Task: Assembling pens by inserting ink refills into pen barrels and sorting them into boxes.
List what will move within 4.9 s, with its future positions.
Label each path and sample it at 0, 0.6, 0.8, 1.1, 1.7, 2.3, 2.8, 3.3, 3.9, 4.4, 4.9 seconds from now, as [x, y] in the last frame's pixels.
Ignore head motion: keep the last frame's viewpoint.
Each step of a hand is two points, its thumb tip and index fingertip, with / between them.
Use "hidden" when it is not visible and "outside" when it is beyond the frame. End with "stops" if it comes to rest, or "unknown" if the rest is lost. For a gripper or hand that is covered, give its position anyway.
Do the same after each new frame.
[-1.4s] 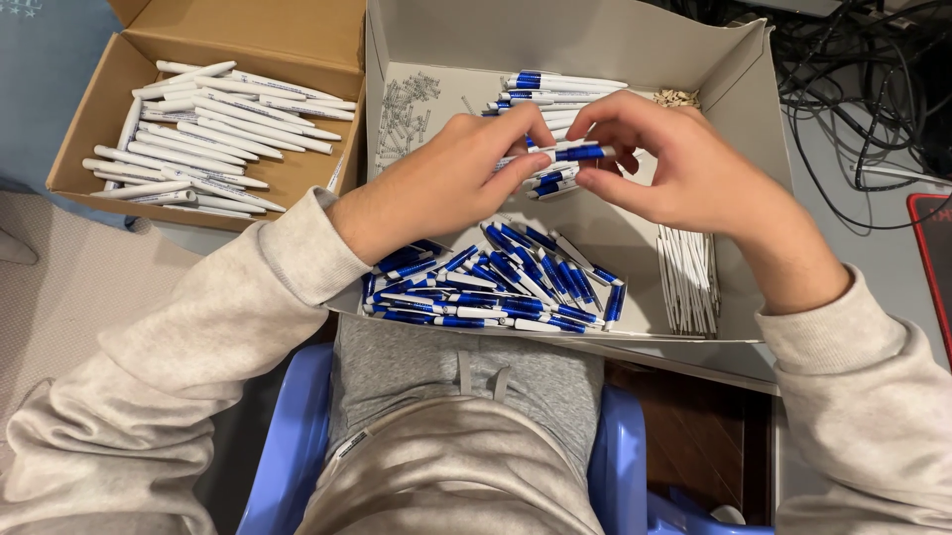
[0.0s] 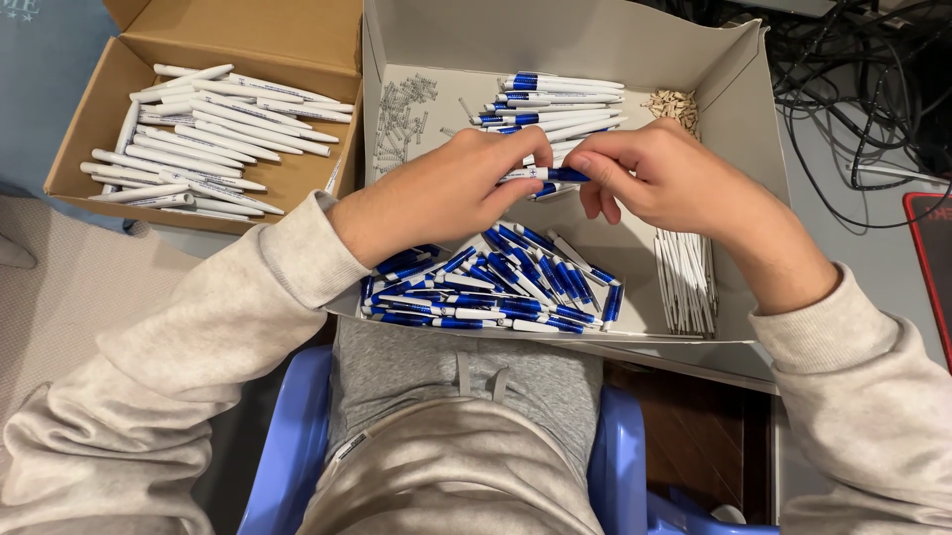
right hand: [577, 160]/[591, 209] [567, 180]/[565, 173] [568, 168]/[569, 186] [572, 158]/[577, 207] [577, 164]/[574, 184] [575, 176]/[572, 157] [575, 154]/[579, 197] [579, 174]/[576, 186] [575, 189]/[571, 166] [577, 180]/[573, 172] [570, 188]/[575, 180]

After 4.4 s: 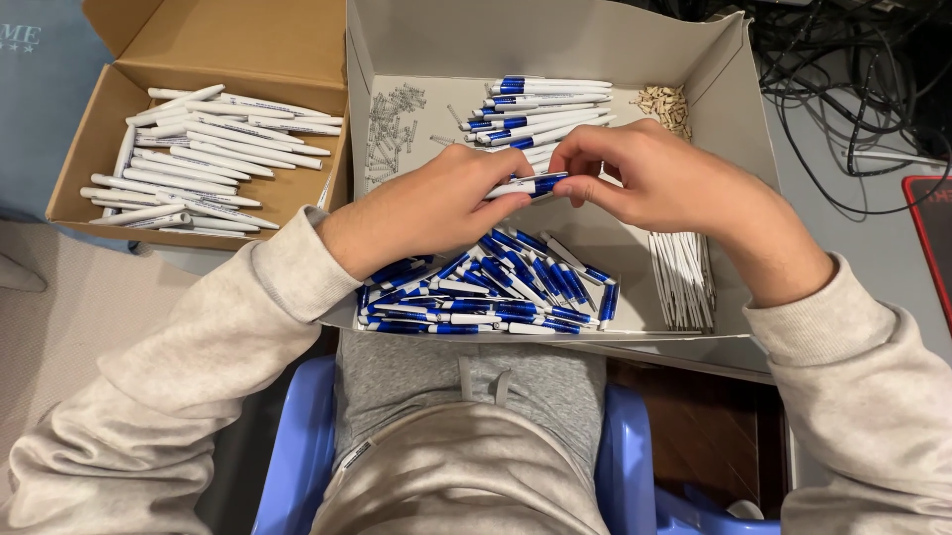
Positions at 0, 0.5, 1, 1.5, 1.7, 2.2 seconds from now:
left hand: [523, 196]/[525, 191] [525, 190]/[530, 190] [527, 181]/[528, 199] [523, 173]/[523, 199] [526, 193]/[532, 188] [526, 187]/[535, 182]
right hand: [563, 182]/[559, 174] [556, 190]/[560, 182] [557, 178]/[573, 206] [560, 180]/[562, 175] [563, 169]/[576, 193] [559, 178]/[559, 179]

